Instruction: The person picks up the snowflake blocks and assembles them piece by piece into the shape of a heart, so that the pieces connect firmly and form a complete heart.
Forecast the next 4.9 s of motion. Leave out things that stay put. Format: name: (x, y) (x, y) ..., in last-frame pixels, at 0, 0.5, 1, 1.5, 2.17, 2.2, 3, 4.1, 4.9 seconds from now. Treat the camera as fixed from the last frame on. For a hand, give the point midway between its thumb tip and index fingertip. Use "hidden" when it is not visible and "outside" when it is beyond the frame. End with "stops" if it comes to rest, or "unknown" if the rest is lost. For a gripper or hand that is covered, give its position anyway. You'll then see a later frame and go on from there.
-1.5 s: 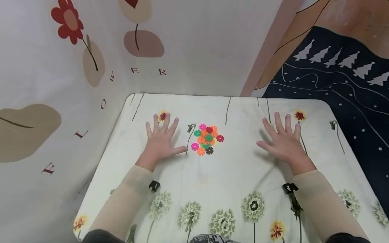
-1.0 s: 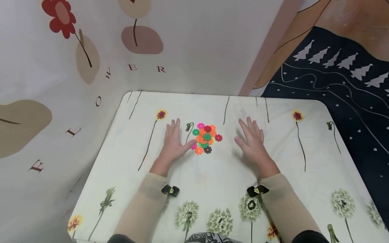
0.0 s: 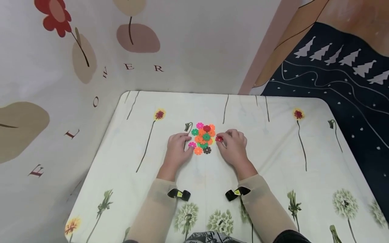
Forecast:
pink snowflake block: (192, 145) (193, 145) (195, 142) (203, 145) (203, 144) (203, 144) (201, 148) (201, 143) (197, 142)
red snowflake block: (219, 139) (221, 139) (217, 138) (209, 146) (208, 146) (208, 146) (206, 149) (206, 144) (203, 143)
left hand: (186, 142) (187, 144) (189, 143) (195, 146) (196, 147) (196, 147) (195, 149) (193, 145) (192, 144)
right hand: (212, 139) (213, 139) (212, 138) (203, 147) (202, 147) (202, 147) (199, 150) (201, 146) (201, 150)

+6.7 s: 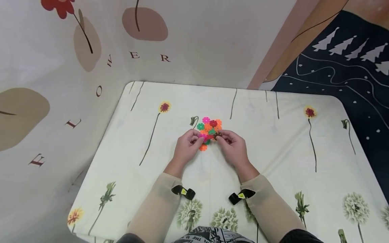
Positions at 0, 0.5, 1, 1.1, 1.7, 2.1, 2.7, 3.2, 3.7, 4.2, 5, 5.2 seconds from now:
pink snowflake block: (204, 137) (203, 137) (204, 138) (204, 138) (204, 139) (204, 140) (201, 138) (199, 138) (199, 137) (196, 130) (197, 127) (199, 128)
red snowflake block: (209, 137) (209, 138) (209, 139) (210, 139) (209, 141) (210, 141) (207, 139) (205, 140) (204, 140) (200, 136) stops
brown snowflake block: (218, 135) (217, 135) (217, 136) (217, 136) (215, 138) (215, 138) (213, 138) (210, 140) (210, 141) (205, 138) stops
green snowflake block: (211, 132) (211, 132) (211, 132) (211, 132) (211, 132) (211, 132) (211, 132) (211, 132) (211, 132) (212, 133) (215, 141) (215, 140)
right hand: (212, 135) (212, 135) (211, 136) (211, 136) (210, 138) (210, 138) (208, 137) (206, 139) stops

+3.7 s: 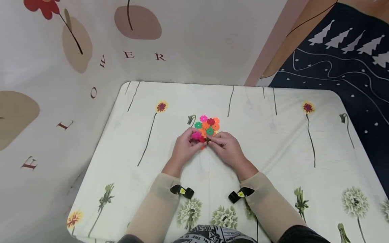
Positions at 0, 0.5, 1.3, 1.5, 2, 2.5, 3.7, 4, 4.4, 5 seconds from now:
pink snowflake block: (196, 136) (193, 129) (194, 126) (196, 127) (200, 129) stops
brown snowflake block: (207, 140) (202, 137) stops
green snowflake block: (210, 132) (209, 131) (213, 140) (213, 138) (213, 139) (210, 137) stops
left hand: (197, 139) (193, 133) (192, 131) (193, 133) (195, 136) stops

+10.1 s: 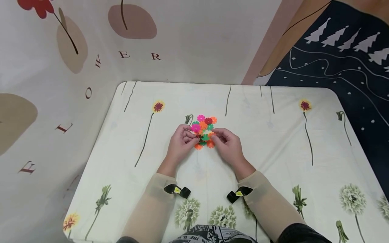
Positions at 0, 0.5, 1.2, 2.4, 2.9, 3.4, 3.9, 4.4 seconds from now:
pink snowflake block: (196, 128) (195, 126) (194, 128) (190, 142) (191, 143) hidden hidden hidden
red snowflake block: (198, 135) (196, 133) (196, 136) hidden hidden (198, 146) stops
brown snowflake block: (201, 138) (200, 138) (200, 139) (201, 149) (201, 149) (203, 143) stops
orange snowflake block: (211, 136) (212, 135) (210, 134) (205, 138) (205, 137) (198, 130) stops
left hand: (190, 135) (190, 134) (192, 134) (195, 140) (197, 141) (192, 136) stops
right hand: (206, 134) (207, 134) (207, 135) (204, 137) (205, 136) (205, 140) (204, 142) (203, 142)

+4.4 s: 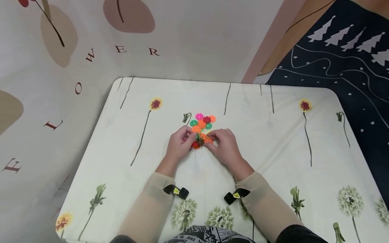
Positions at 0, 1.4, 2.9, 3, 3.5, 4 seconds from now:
brown snowflake block: (201, 142) (200, 150) stops

